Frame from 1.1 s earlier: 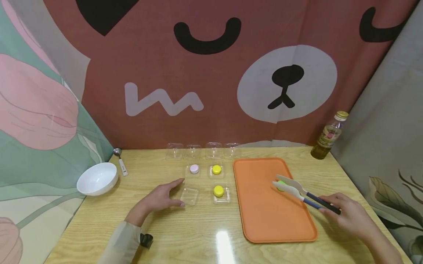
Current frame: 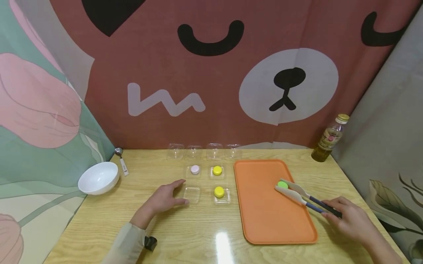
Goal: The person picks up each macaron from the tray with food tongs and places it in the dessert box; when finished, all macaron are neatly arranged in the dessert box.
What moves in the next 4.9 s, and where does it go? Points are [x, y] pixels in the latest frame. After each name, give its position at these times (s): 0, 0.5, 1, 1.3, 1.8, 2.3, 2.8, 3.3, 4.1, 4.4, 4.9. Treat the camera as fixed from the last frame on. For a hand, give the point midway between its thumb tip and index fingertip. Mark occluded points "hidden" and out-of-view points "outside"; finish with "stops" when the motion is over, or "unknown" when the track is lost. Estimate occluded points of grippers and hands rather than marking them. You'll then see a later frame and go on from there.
blue-handled food tongs: [325, 208] [311, 194] [290, 182] [275, 178] [256, 178] [243, 183] [236, 187] [232, 189] stops
green macaron: [282, 186] [269, 172] [247, 163] [234, 164] [216, 169] [203, 178] [197, 185] [193, 188] [191, 190] stops
right hand: [323, 209] [309, 194] [287, 181] [273, 178] [255, 179] [242, 184] [234, 189] [229, 190] stops

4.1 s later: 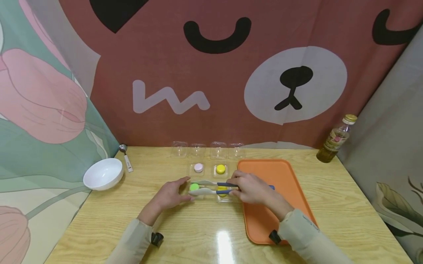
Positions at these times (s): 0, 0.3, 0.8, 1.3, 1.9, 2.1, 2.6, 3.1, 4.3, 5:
blue-handled food tongs: [233, 188] [233, 189] [236, 188] [261, 176] [320, 174] [330, 179] [339, 188] [337, 195] [332, 200] [332, 200]
right hand: [229, 191] [229, 191] [232, 190] [258, 176] [318, 173] [328, 177] [338, 186] [338, 194] unknown

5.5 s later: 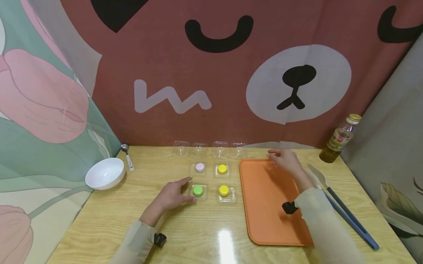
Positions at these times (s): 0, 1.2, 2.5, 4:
clear plastic dessert box lid: [239, 149] [239, 149] [238, 150] [229, 163]
right hand: [270, 153] [251, 150] [249, 150] [241, 164]

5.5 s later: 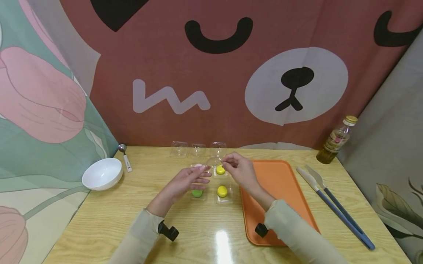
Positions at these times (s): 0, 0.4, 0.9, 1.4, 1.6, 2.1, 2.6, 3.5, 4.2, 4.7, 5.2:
clear plastic dessert box lid: [215, 164] [211, 168] [202, 176] [199, 178] [198, 181] [197, 190] stops
left hand: [210, 168] [207, 169] [198, 174] [197, 178] [195, 180] [194, 187] [193, 189] [193, 190] [190, 175] [190, 165] [192, 165]
right hand: [224, 163] [220, 166] [209, 174] [205, 180] [206, 181] [203, 188] [203, 189] [203, 190] [203, 189] [219, 156] [228, 146]

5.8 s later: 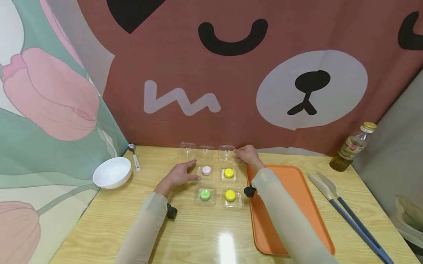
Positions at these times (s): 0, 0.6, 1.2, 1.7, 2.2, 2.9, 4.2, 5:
clear plastic dessert box lid: [227, 153] [227, 153] [226, 149] [222, 143] [219, 145] [212, 148] [211, 155] [208, 159]
right hand: [236, 152] [236, 154] [235, 149] [230, 143] [228, 144] [224, 147] [217, 154] [215, 160]

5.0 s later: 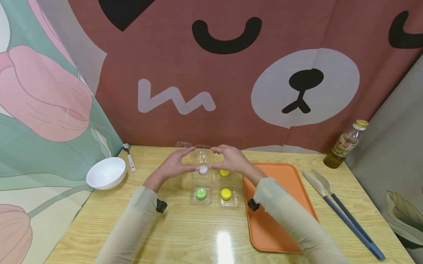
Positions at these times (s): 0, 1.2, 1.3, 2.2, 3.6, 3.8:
clear plastic dessert box lid: [203, 158] [202, 168] stops
left hand: [199, 157] [197, 166] unknown
right hand: [210, 159] [207, 167] [207, 167] [207, 168] [222, 163] [228, 167]

